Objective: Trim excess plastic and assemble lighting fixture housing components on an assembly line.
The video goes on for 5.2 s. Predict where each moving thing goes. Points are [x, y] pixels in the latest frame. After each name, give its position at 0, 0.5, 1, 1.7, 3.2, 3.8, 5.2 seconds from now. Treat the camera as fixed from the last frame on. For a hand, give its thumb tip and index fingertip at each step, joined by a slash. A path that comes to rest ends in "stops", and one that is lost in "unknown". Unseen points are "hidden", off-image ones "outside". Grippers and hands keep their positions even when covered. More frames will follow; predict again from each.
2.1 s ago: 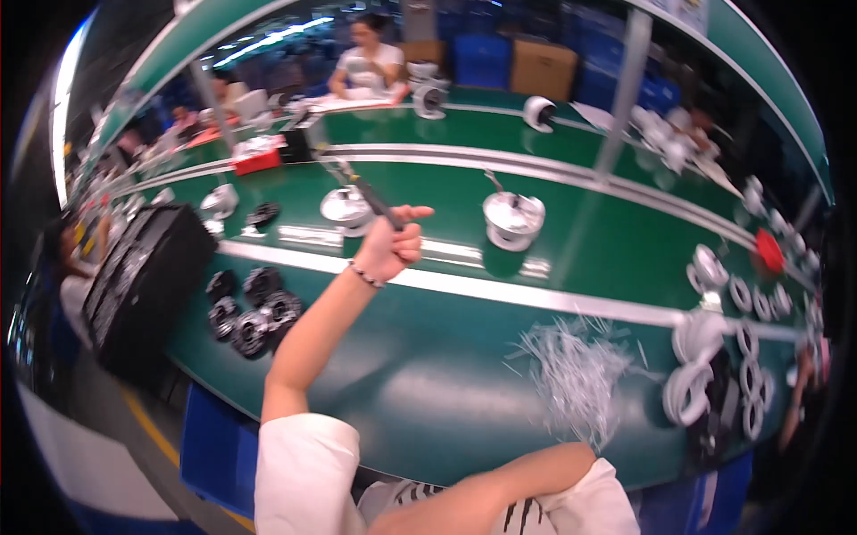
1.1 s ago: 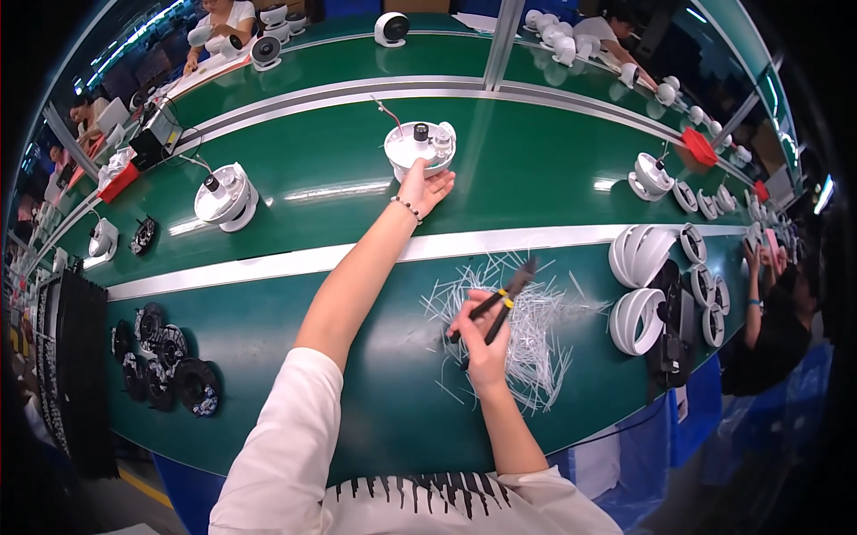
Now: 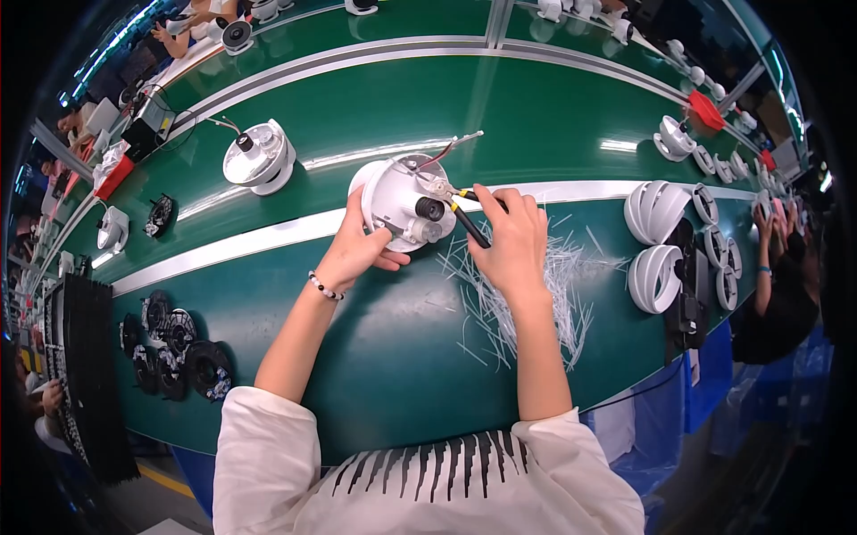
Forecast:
black and yellow cutting pliers: [459, 207] [461, 202] [503, 182] [600, 177] [513, 171] [522, 175] [549, 187]
white dome housing with wires: [402, 203] [411, 208] [405, 190] [641, 148] stops
white dome housing with wires: [258, 156] [258, 156] [258, 156] [258, 156] [480, 169] [469, 160] [433, 146]
left hand: [384, 233]/[370, 186] [391, 237]/[377, 187] [384, 225]/[367, 181] [360, 133]/[373, 148] [429, 200]/[426, 154] [427, 198]/[422, 150] [415, 192]/[406, 145]
right hand: [480, 236]/[481, 190] [479, 232]/[484, 190] [511, 217]/[523, 179] [573, 211]/[608, 170] [525, 211]/[543, 166] [523, 211]/[539, 171] [528, 206]/[562, 164]

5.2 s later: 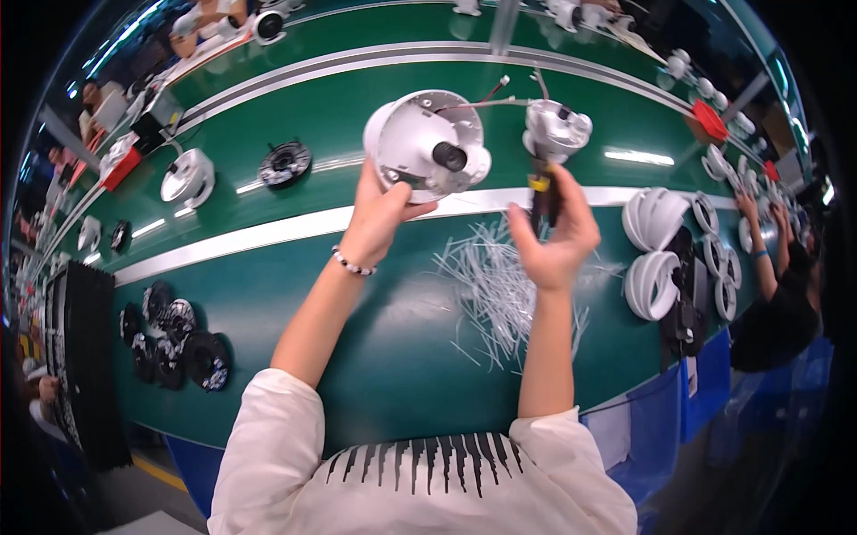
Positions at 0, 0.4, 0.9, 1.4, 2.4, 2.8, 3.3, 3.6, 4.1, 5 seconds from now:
black and yellow cutting pliers: [541, 187] [566, 193] [579, 202] [617, 222] [628, 230] [483, 186] [488, 181] stops
white dome housing with wires: [428, 144] [371, 140] [491, 130] stops
white dome housing with wires: [189, 178] [189, 178] [189, 178] [189, 178] [245, 157] [390, 156] [413, 168] [412, 169] [406, 172] [385, 164]
black disc with circuit board: [284, 165] [284, 165] [312, 161] [230, 231] [225, 267] stops
left hand: [413, 190]/[406, 145] [369, 153]/[386, 153] [331, 184]/[318, 162] [243, 248]/[228, 244] [261, 170]/[249, 152] [363, 197]/[361, 139] [381, 208]/[384, 141] [382, 208]/[383, 140] [378, 212]/[378, 142] [366, 203]/[356, 138]
right hand: [520, 206]/[554, 165] [530, 223]/[569, 178] [538, 229]/[583, 184] [575, 243]/[618, 201] [578, 253]/[629, 205] [498, 225]/[516, 174] [503, 220]/[520, 171] [504, 219]/[519, 170] [502, 221]/[519, 172] [497, 215]/[518, 175]

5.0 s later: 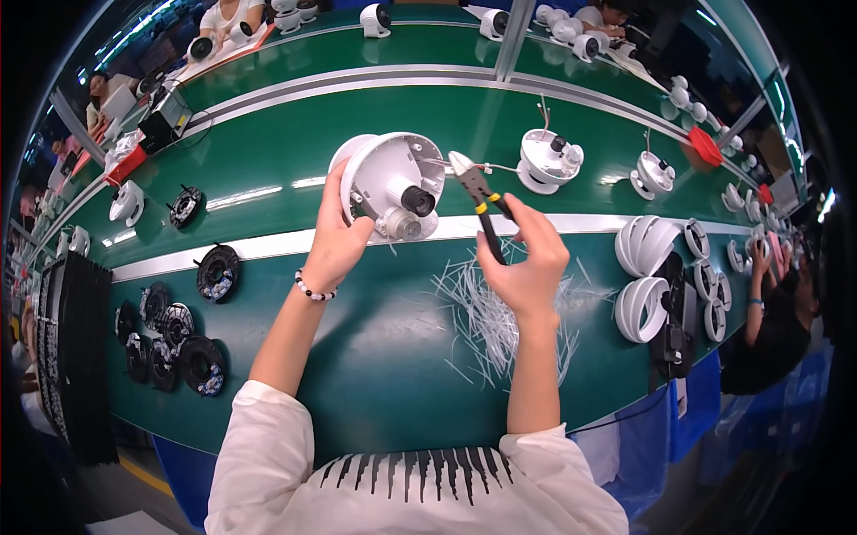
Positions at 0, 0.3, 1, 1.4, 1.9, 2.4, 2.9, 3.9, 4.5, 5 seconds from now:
black and yellow cutting pliers: [485, 203] [505, 200] [529, 224] [451, 344] [412, 335] [431, 332] [413, 370] [352, 401] [378, 379] [378, 379]
white dome housing with wires: [388, 185] [347, 164] [341, 172] [510, 187] stops
black disc with circuit board: [186, 205] [186, 205] [186, 205] [186, 205] [186, 205] [186, 205] [186, 205] [236, 217] [387, 231] [324, 270]
white plastic ring: [645, 310] [645, 310] [645, 310] [645, 310] [645, 310] [645, 310] [645, 310] [645, 310] [635, 289] [548, 215]
left hand: [368, 220]/[361, 158] [339, 213]/[309, 145] [323, 192]/[350, 197] [326, 255]/[351, 266] [305, 368]/[333, 369] [355, 373]/[376, 381] [354, 333]/[372, 335] [241, 195]/[227, 200] [359, 227]/[361, 224] [315, 257]/[319, 242]
right hand: [490, 236]/[510, 199] [496, 233]/[522, 192] [498, 277]/[529, 224] [402, 435]/[406, 375] [399, 409]/[401, 373] [406, 406]/[410, 377] [383, 432]/[384, 409] [394, 422]/[375, 398] [636, 292]/[654, 289] [502, 319]/[503, 318]

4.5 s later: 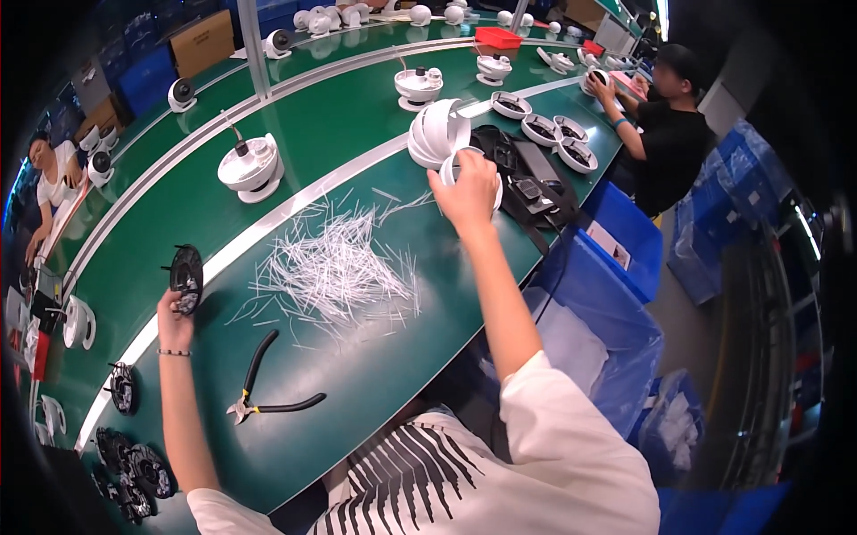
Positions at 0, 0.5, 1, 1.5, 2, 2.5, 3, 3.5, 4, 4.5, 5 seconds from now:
black and yellow cutting pliers: [261, 396] [261, 396] [261, 396] [261, 396] [261, 396] [261, 396] [261, 396] [261, 396] [261, 396] [276, 424] [265, 285]
white dome housing with wires: [78, 322] [78, 322] [78, 322] [78, 322] [78, 322] [78, 322] [78, 322] [78, 322] [78, 322] [118, 254] [150, 284]
black disc with circuit board: [186, 278] [132, 355] [116, 370] [114, 372] [101, 406] [109, 409] [109, 411] [109, 393] [136, 267] [174, 218] [174, 218]
white plastic ring: [474, 185] [276, 200] [221, 392] [182, 335] [156, 364] [148, 383] [138, 389] [133, 378] [146, 268] [175, 220] [175, 220]
left hand: [176, 291]/[177, 287] [156, 335]/[155, 321] [165, 337]/[152, 327] [171, 340]/[151, 327] [122, 354]/[165, 325] [138, 352]/[162, 327] [130, 356]/[166, 325] [145, 344]/[176, 312] [156, 254]/[163, 249] [131, 260]/[130, 250] [163, 323]/[144, 285]
right hand: [433, 176]/[452, 161] [260, 286]/[256, 284] [238, 434]/[202, 393] [173, 364]/[195, 296] [180, 392]/[164, 304] [183, 402]/[158, 320] [191, 401]/[159, 317] [189, 392]/[186, 301] [300, 468]/[249, 424] [297, 445]/[262, 412] [259, 335]/[245, 277]

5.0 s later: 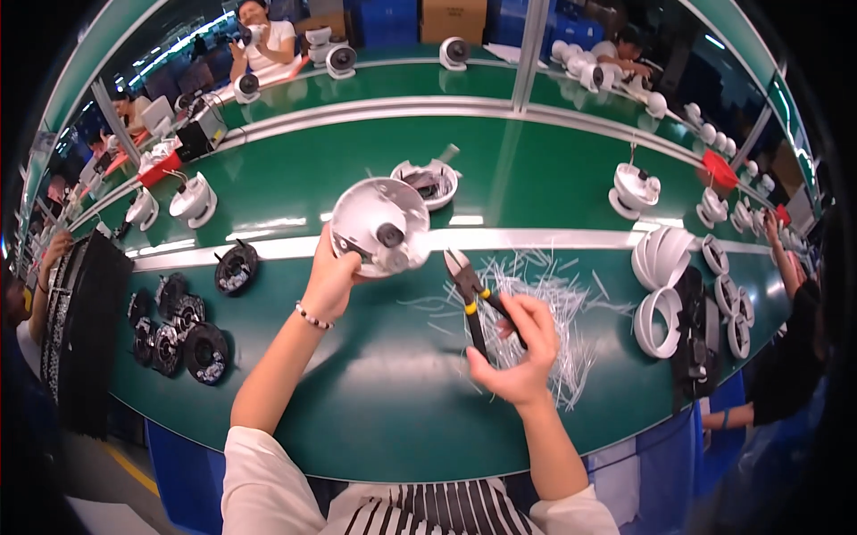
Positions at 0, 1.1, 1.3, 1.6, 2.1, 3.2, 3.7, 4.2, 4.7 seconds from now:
black and yellow cutting pliers: [477, 298] [477, 296] [468, 303] [484, 327] [479, 337] [396, 376] [393, 397] stops
white dome housing with wires: [380, 226] [442, 282] [417, 288] [345, 336] [312, 207] [393, 173] stops
white plastic ring: [659, 322] [659, 322] [659, 322] [659, 322] [659, 322] [659, 322] [659, 322] [653, 329] [466, 354]
left hand: [358, 263]/[355, 215] [396, 313]/[402, 251] [398, 318]/[397, 257] [393, 327]/[388, 274] [323, 250]/[277, 202] [353, 181]/[370, 185] [341, 205]/[356, 208] [321, 211]/[337, 212] [287, 210]/[292, 205]
right hand: [474, 348]/[502, 297] [487, 334]/[509, 295] [477, 339]/[494, 302] [477, 382]/[490, 337] [475, 388]/[497, 331] [451, 410]/[435, 358] [602, 290]/[626, 277] [642, 320]/[647, 320] [451, 420]/[442, 419]

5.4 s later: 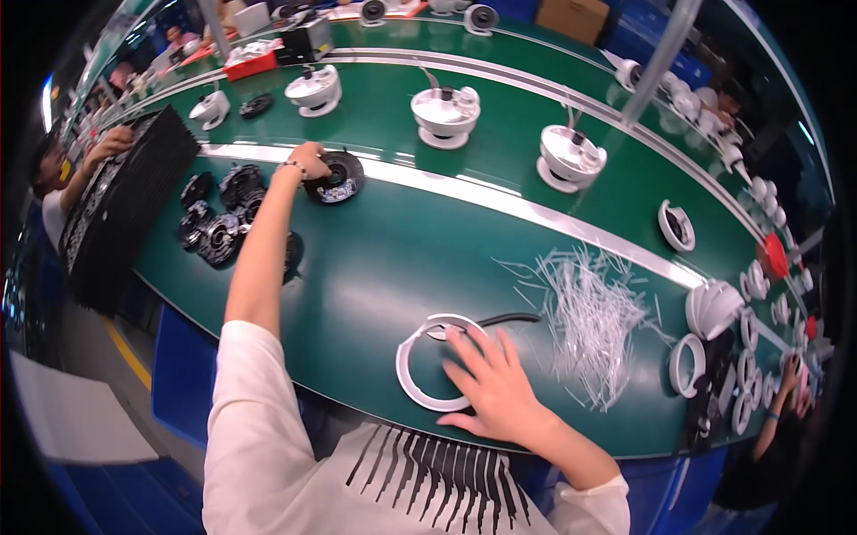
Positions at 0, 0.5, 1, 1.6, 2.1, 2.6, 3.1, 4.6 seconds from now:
black and yellow cutting pliers: [466, 330] [466, 330] [466, 330] [466, 330] [466, 330] [466, 330] [482, 338] [595, 255]
white dome housing with wires: [445, 115] [445, 115] [445, 115] [445, 115] [445, 115] [445, 115] [445, 115] [527, 226]
black disc with circuit board: [335, 177] [485, 202] [530, 278] [533, 283] [534, 281] [461, 150] hidden [543, 169]
white plastic ring: [443, 361] [549, 290] [559, 283] [545, 284] [545, 281] [471, 155] [464, 146] [464, 146]
left hand: [322, 174]/[317, 153] [477, 203]/[467, 185] [532, 233]/[561, 256] [515, 224]/[560, 255] [531, 254]/[554, 260] [439, 135]/[454, 138] [490, 126]/[483, 106] [552, 250]/[568, 207]
right hand: [449, 419]/[452, 364] [514, 311]/[572, 257] [521, 305]/[593, 254] [509, 315]/[577, 253] [505, 308]/[576, 253] [494, 372]/[512, 302] [525, 366]/[530, 324] [600, 297]/[631, 269]

